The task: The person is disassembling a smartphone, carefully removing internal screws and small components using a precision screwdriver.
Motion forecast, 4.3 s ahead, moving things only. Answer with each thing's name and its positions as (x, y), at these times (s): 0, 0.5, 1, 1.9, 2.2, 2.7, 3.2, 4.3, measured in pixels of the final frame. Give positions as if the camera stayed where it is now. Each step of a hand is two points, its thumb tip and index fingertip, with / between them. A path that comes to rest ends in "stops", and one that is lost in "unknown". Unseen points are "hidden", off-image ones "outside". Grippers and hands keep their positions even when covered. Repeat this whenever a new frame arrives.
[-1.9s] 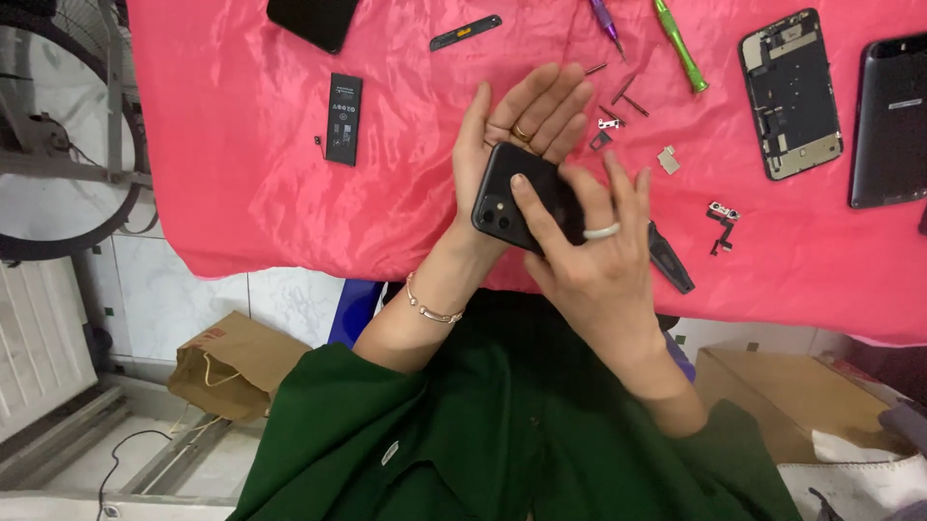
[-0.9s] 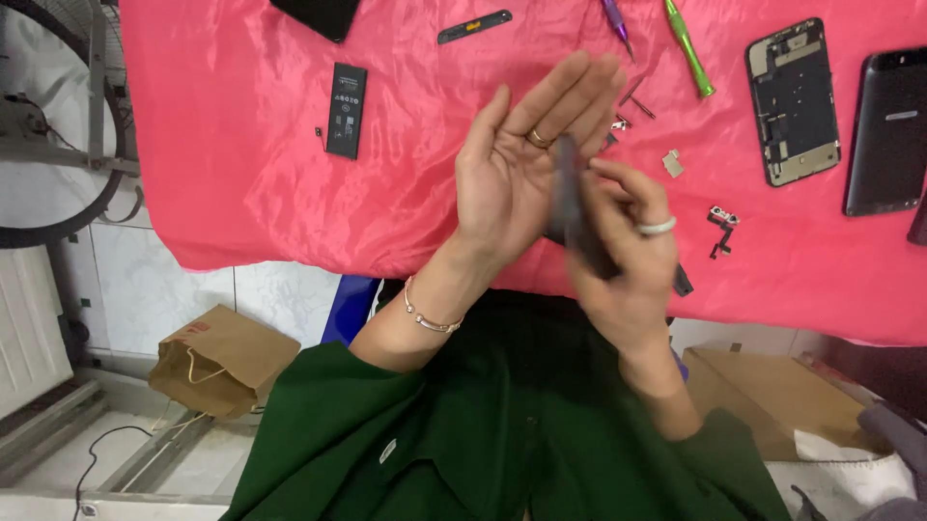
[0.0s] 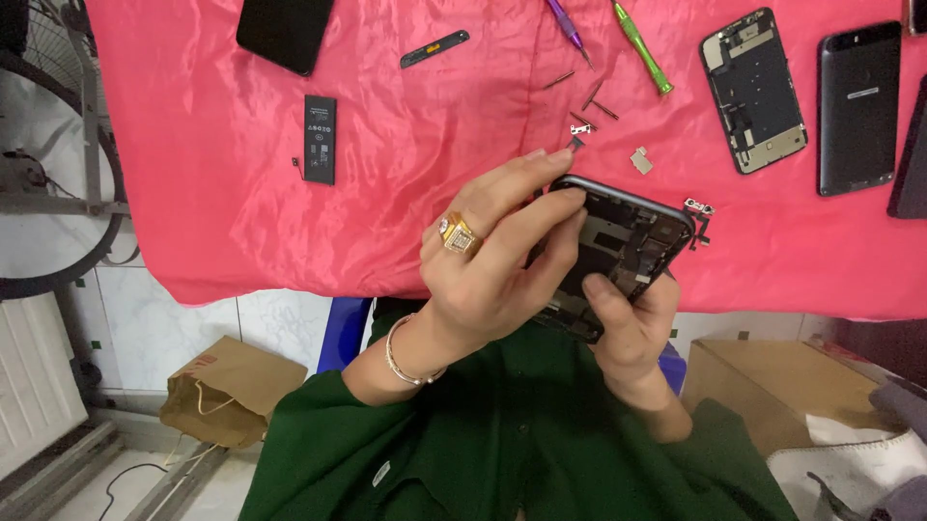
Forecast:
opened black phone body: (608, 258) (609, 262) (614, 261) (586, 207) (600, 241) (618, 250) (618, 295) (604, 336)
tiny screw: hidden hidden hidden (490, 202) (471, 213) (455, 252) (457, 230) hidden
left hand: (573, 208)/(573, 199) (572, 211)/(583, 209) (563, 208)/(589, 207) (451, 113)/(539, 86) (415, 121)/(514, 84) (338, 177)/(481, 122) (383, 147)/(466, 134) (518, 285)/(533, 289)
right hand: (597, 282)/(594, 246) (599, 286)/(594, 289) (599, 284)/(588, 260) (562, 235)/(601, 180) (595, 250)/(562, 223) (639, 248)/(629, 244) (627, 308)/(634, 300) (623, 349)/(643, 291)

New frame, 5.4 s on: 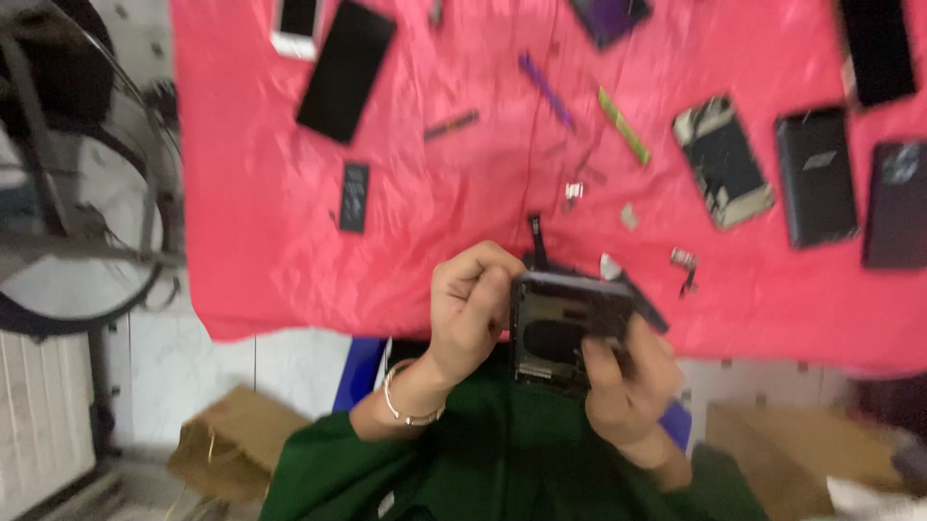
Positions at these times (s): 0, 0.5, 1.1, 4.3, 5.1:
opened black phone body: (569, 331) (505, 260) (492, 218) (490, 198) (490, 198)
left hand: (501, 264)/(518, 289) (398, 193)/(417, 213) (468, 195)/(485, 213) (360, 171)/(432, 142) (387, 154)/(436, 141)
right hand: (599, 339)/(612, 361) (512, 248)/(507, 220) (499, 216)/(500, 172) (507, 91)/(552, 8) (505, 86)/(440, 51)

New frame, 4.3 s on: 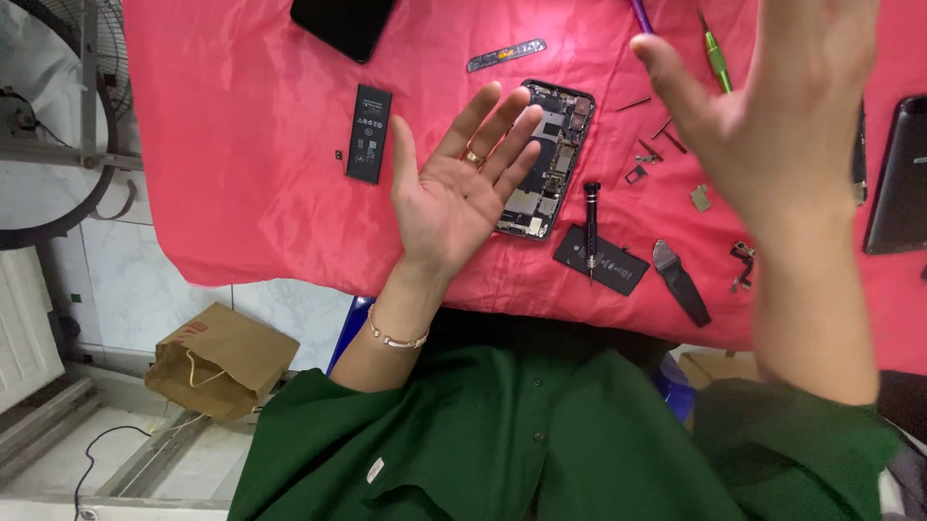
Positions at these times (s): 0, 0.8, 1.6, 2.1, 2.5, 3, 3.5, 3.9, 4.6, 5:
tiny screw: (466, 198) (455, 174) hidden hidden hidden (436, 185) (514, 198) (509, 201) (580, 133) (575, 130)
left hand: (392, 118)/(498, 89) (426, 92)/(492, 79) (394, 108)/(459, 103) (398, 103)/(463, 103) (400, 104)/(462, 102) (374, 107)/(460, 91) (437, 123)/(543, 95) (457, 125)/(551, 105) (524, 108)/(518, 84) (530, 103)/(527, 72)
right hand: (635, 32)/outside (608, 14)/outside outside outside outside outside (521, 212)/(527, 193) (517, 203)/(519, 198) (589, 134)/(591, 137) (579, 128)/(585, 126)

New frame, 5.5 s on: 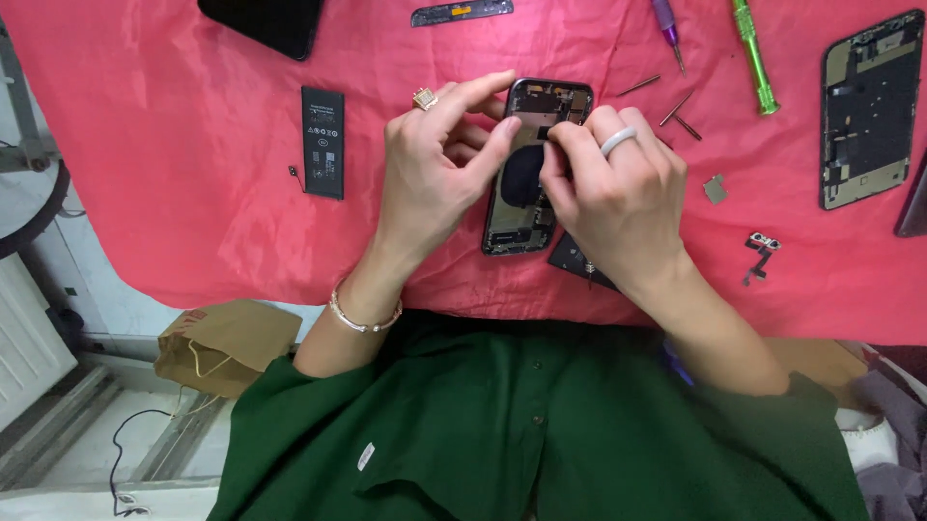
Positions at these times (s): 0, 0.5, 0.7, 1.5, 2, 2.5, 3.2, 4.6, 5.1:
opened black phone body: (533, 166) (533, 166) (543, 181) (520, 254) (528, 261) (535, 265) (533, 284) (554, 303) (566, 284)
tiny screw: hidden hidden hidden hidden (542, 183) (552, 207) (559, 227) (579, 259) (586, 274)
left hand: (514, 120)/(514, 77) (507, 124)/(511, 74) (512, 138)/(518, 85) (500, 183)/(525, 180) (533, 187)/(536, 180) (538, 198)/(538, 193) (551, 227)/(552, 212) (542, 238)/(537, 216) (546, 263)/(516, 238)
right hand: (557, 131)/(567, 141) (555, 133)/(560, 137) (583, 153)/(590, 154) (550, 170)/(555, 167) (541, 168)/(544, 168) (559, 203)/(562, 192) (566, 213)/(570, 208) (585, 245)/(596, 239) (592, 262)/(606, 259)

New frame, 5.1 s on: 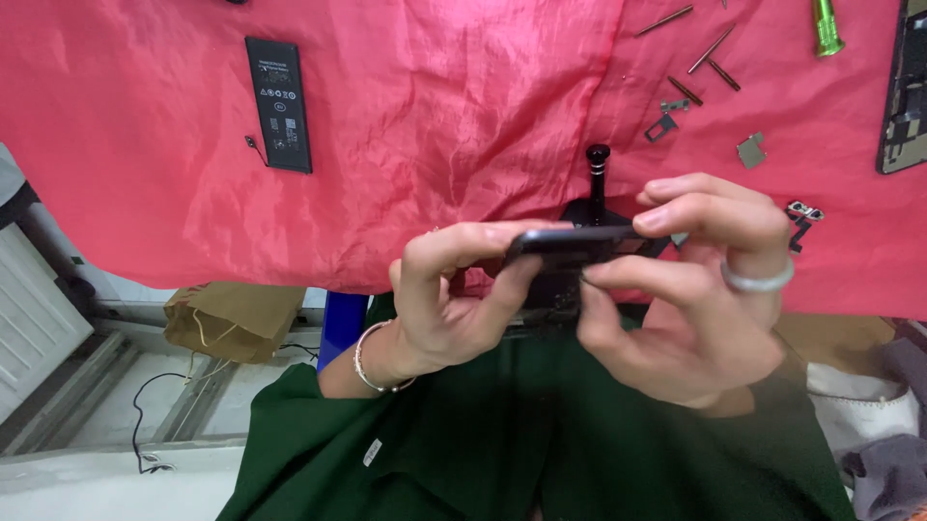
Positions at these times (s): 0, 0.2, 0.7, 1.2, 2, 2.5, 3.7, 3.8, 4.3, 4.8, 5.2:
opened black phone body: (562, 278) (563, 274) (509, 263) (546, 277) (570, 341) (575, 347) (476, 278) (479, 267) (547, 299) (530, 280) (523, 293)
black precision screwdriver: (597, 194) (597, 194) (597, 194) (597, 194) (597, 194) (597, 194) (619, 218) (650, 222) (760, 335) outside outside
tiny screw: (582, 275) hidden hidden hidden hidden hidden hidden (556, 109) stops
left hand: (532, 265)/(493, 238) (526, 233)/(502, 205) (494, 172)/(504, 132) (521, 212)/(520, 173) (548, 271)/(552, 234) (546, 297)/(564, 257) (445, 219)/(457, 184) (450, 214)/(457, 182) (525, 244)/(537, 208) (469, 216)/(560, 210) (466, 235)/(538, 189)
right hand: (588, 266)/(605, 263) (660, 234)/(678, 240) (659, 151)/(683, 152) (647, 214)/(658, 197) (688, 223)/(707, 225) (689, 201)/(704, 206) (599, 210)/(625, 209) (637, 202)/(651, 214) (786, 305)/(788, 296) outside outside/(891, 311)

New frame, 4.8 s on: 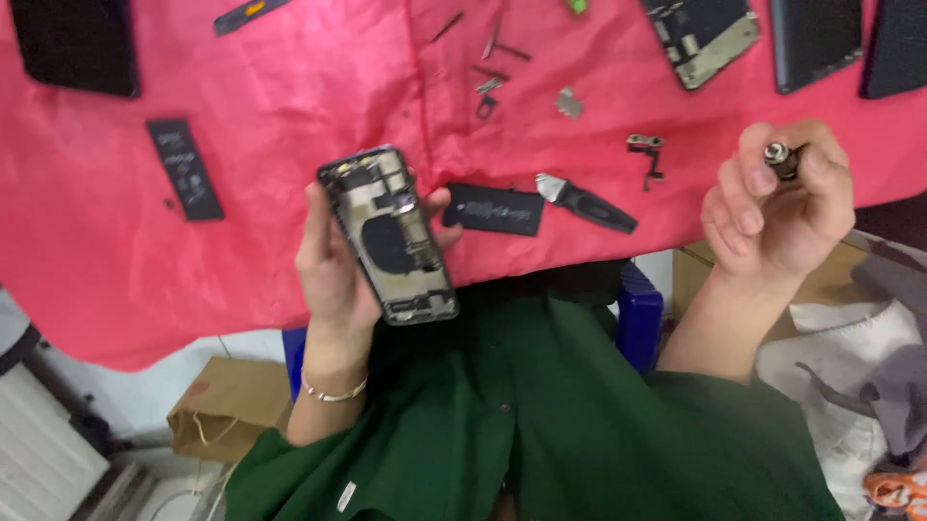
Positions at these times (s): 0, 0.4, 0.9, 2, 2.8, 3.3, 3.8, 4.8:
opened black phone body: (388, 236) (387, 249) (347, 220) (376, 209) (370, 228) (371, 232) (399, 245) (397, 249)
black precision screwdriver: (782, 159) (704, 190) (508, 124) (421, 186) (404, 196) (403, 198) (401, 193) (403, 190)
left hand: (314, 191)/(391, 170) (309, 203)/(372, 160) (270, 184)/(335, 132) (295, 159)/(393, 115) (298, 183)/(396, 130) (298, 188)/(397, 134) (339, 177)/(407, 149) (341, 182)/(412, 158)
right hand: (802, 160)/(780, 150) (715, 199)/(685, 174) (508, 128)/(501, 99) (421, 198)/(424, 166) (411, 206)/(409, 177) (411, 201)/(407, 180) (416, 194)/(405, 179) (408, 191)/(402, 179)

